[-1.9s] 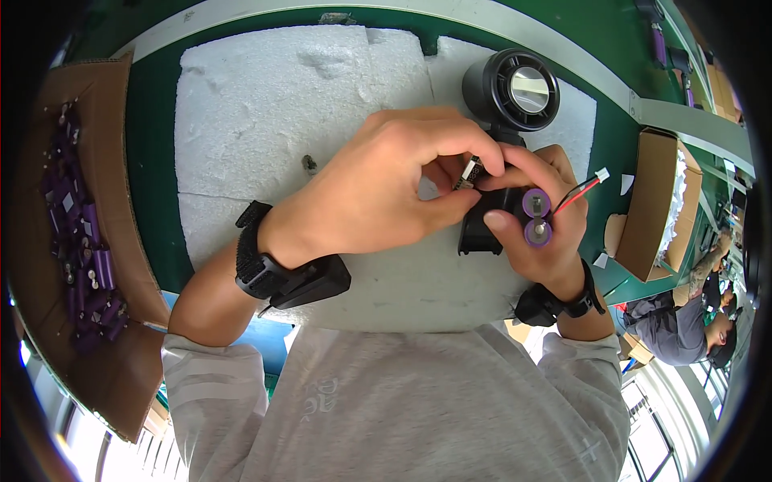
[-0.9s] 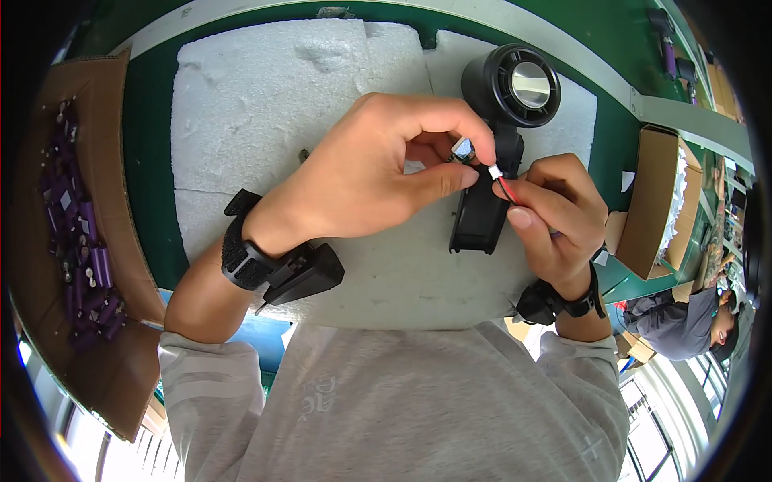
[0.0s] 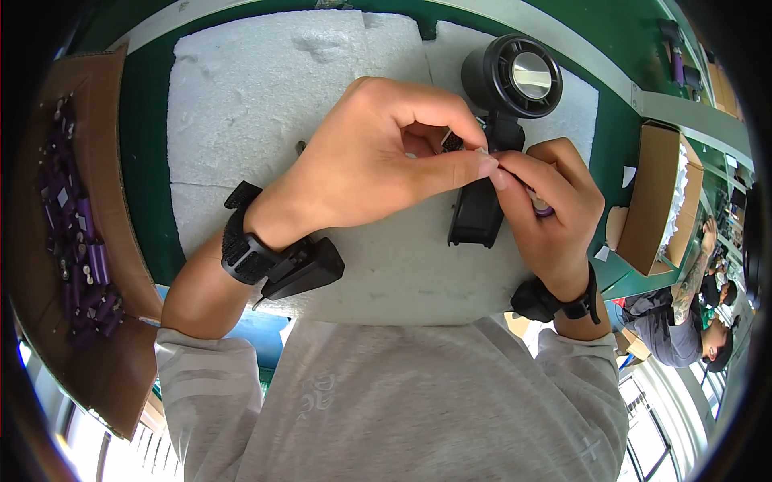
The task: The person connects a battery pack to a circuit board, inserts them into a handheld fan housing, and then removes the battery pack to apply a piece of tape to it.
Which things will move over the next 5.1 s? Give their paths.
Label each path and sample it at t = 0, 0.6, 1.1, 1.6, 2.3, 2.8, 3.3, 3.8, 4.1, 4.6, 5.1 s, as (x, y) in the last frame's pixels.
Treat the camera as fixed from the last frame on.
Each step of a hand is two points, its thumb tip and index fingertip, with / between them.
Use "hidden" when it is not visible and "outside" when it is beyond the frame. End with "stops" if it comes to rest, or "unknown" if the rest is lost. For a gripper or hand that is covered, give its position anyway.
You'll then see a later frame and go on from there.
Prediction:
small green circuit board: (456, 141) (462, 138) (473, 139) (483, 140) (499, 152) (502, 143) (503, 148) (504, 148) (504, 150) (506, 145) (498, 146)
purple battery pack with wires: (542, 205) (536, 214) (536, 211) (541, 209) (538, 204) (546, 196) (535, 194) (539, 189) stops
left hand: (465, 177)/(475, 160) (451, 170)/(496, 128) unknown
right hand: (493, 170)/(501, 158) (491, 183)/(490, 166) (492, 184)/(491, 166) (494, 182)/(494, 166) (495, 170)/(516, 134) (501, 162)/(521, 136) (496, 164)/(515, 127) stops

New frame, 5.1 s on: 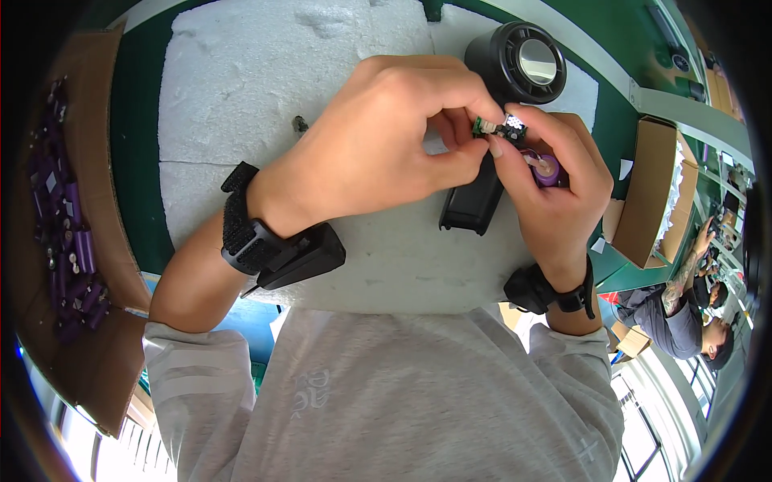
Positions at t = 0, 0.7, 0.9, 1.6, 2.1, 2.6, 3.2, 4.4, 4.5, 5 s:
black handheld fan housing: (503, 105) (499, 120) (498, 123) (490, 120) (491, 115) (491, 117) (505, 114) (466, 83) (464, 82) (471, 84)
small green circuit board: (501, 128) (509, 140) (504, 148) (498, 135) (501, 131) (498, 132) (501, 146) (452, 109) (450, 108) (461, 108)
purple battery pack with wires: (544, 169) (552, 177) (549, 182) (547, 172) (550, 169) (547, 171) (545, 180) (492, 144) (489, 143) (496, 144)
left hand: (459, 142)/(496, 117) (465, 158)/(508, 112) (465, 161)/(508, 115) (470, 147)/(502, 112) (469, 141)/(492, 106) (475, 145)/(504, 111) (460, 135)/(512, 133) (412, 120)/(467, 99) (413, 119)/(469, 98) (424, 120)/(480, 97)
right hand: (496, 144)/(513, 108) (506, 151)/(519, 131) (504, 159)/(513, 138) (500, 143)/(510, 122) (502, 138)/(522, 120) (503, 143)/(517, 126) (504, 178)/(523, 138) (513, 171)/(523, 171) (512, 170)/(521, 171) (518, 171)/(529, 170)

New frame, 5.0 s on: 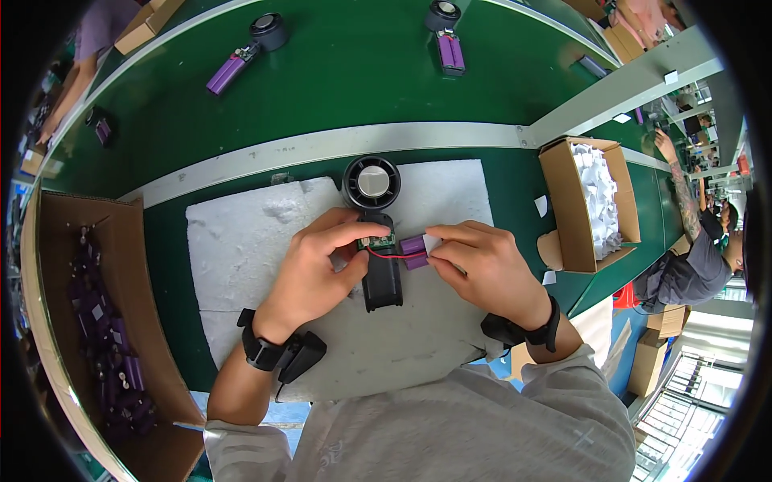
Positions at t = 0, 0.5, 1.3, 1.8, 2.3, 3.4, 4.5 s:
purple battery pack with wires: (416, 251) (417, 251) (420, 249) (430, 244) (434, 244) (434, 290) (387, 286)
white tape backing paper: (432, 242) (432, 243) (433, 243) (453, 225) hidden hidden hidden
right hand: (439, 262)/(444, 258) (441, 263)/(447, 260) (444, 252)/(450, 253) (473, 224)/(475, 222) (435, 251)/(426, 218) (461, 337)/(412, 255) (409, 308)/(382, 260)

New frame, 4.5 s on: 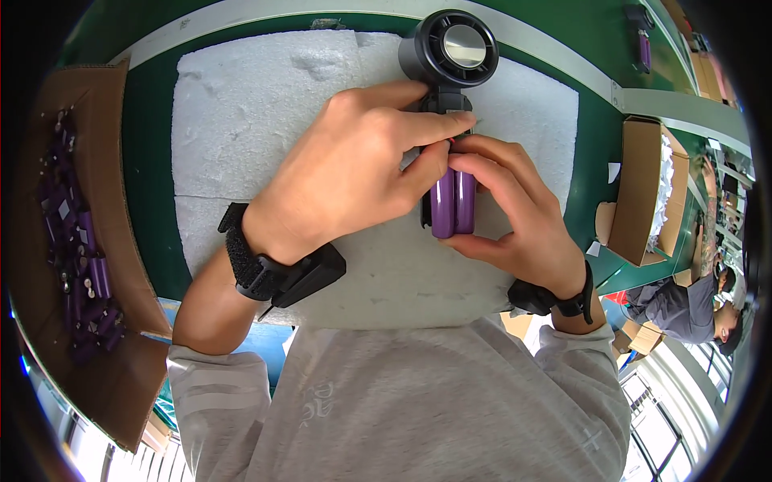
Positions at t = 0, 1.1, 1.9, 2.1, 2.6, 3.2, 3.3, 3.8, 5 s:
black handheld fan housing: (449, 111) (468, 123) (478, 153) (474, 156) (463, 131) outside outside stops
small green circuit board: (460, 133) (439, 129) (443, 129) (444, 130) (447, 130) outside outside stops
purple battery pack with wires: (452, 201) (463, 204) (464, 223) (460, 225) (455, 200) (516, 25) outside stops
left hand: (426, 140)/(463, 115) (432, 157)/(466, 122) (430, 188)/(466, 127) (435, 186)/(466, 125) (444, 177)/(469, 127) (444, 115)/(453, 64) (429, 101)/(432, 56) (76, 82)/(71, 76) (506, 176)/(520, 94)
right hand: (456, 233)/(452, 164) (460, 229)/(489, 217) (450, 228)/(474, 202) (449, 228)/(468, 163) (456, 228)/(460, 159) (503, 71)/(523, 7) (513, 54)/outside (493, 169)/(494, 166) (498, 185)/(496, 182)

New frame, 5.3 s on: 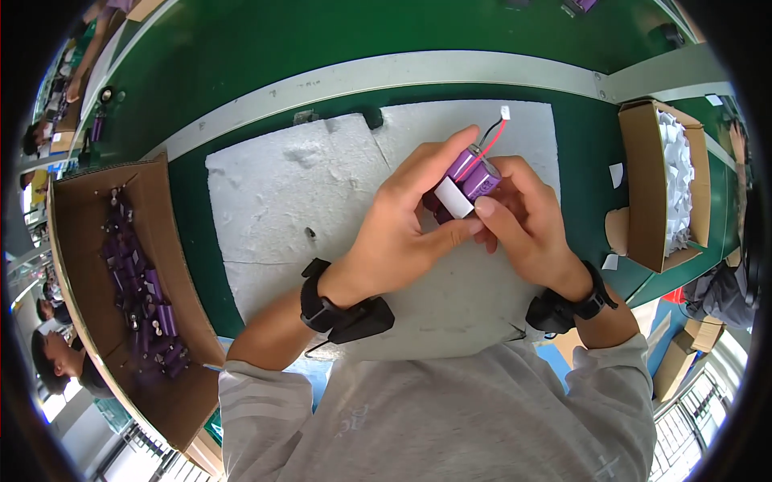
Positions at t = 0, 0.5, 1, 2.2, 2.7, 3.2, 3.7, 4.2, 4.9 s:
purple battery pack with wires: (466, 183) (462, 188) (445, 185) (497, 215) (490, 209) (488, 210) (493, 209) (494, 214) (494, 220)
left hand: (480, 233)/(476, 131) (482, 236)/(464, 133) (473, 217)/(471, 136) (505, 242)/(531, 200) (496, 229)/(520, 185) (490, 233)/(517, 188) (500, 239)/(525, 195) (505, 246)/(535, 208) (503, 243)/(526, 200)
right hand: (480, 204)/(475, 171) (486, 198)/(483, 168) (492, 203)/(489, 218) (508, 237)/(492, 223) (499, 235)/(491, 223) (493, 230)/(486, 227) (498, 233)/(486, 226) (508, 236)/(497, 230) (509, 235)/(500, 233)

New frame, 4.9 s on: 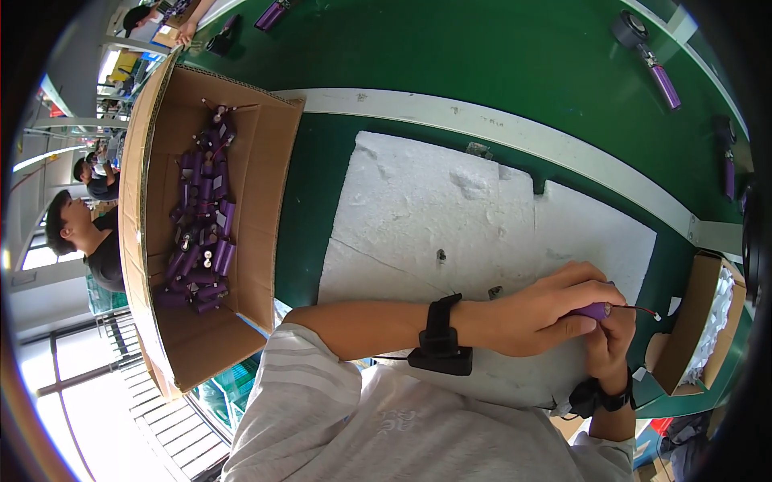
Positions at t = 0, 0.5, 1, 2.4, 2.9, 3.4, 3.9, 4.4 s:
purple battery pack with wires: (591, 310) (589, 292) (579, 281) (578, 286) (585, 270) stops
left hand: (589, 330)/(619, 304) (591, 310)/(613, 282) (584, 294)/(608, 265) (559, 295)/(602, 253) (565, 274)/(594, 242) (566, 270)/(595, 245) (568, 273)/(598, 247) (569, 279)/(599, 254)
right hand: (589, 323)/(582, 318) (587, 321)/(582, 324) (590, 322)/(583, 327) (614, 291)/(611, 279) (623, 293)/(618, 279) stops

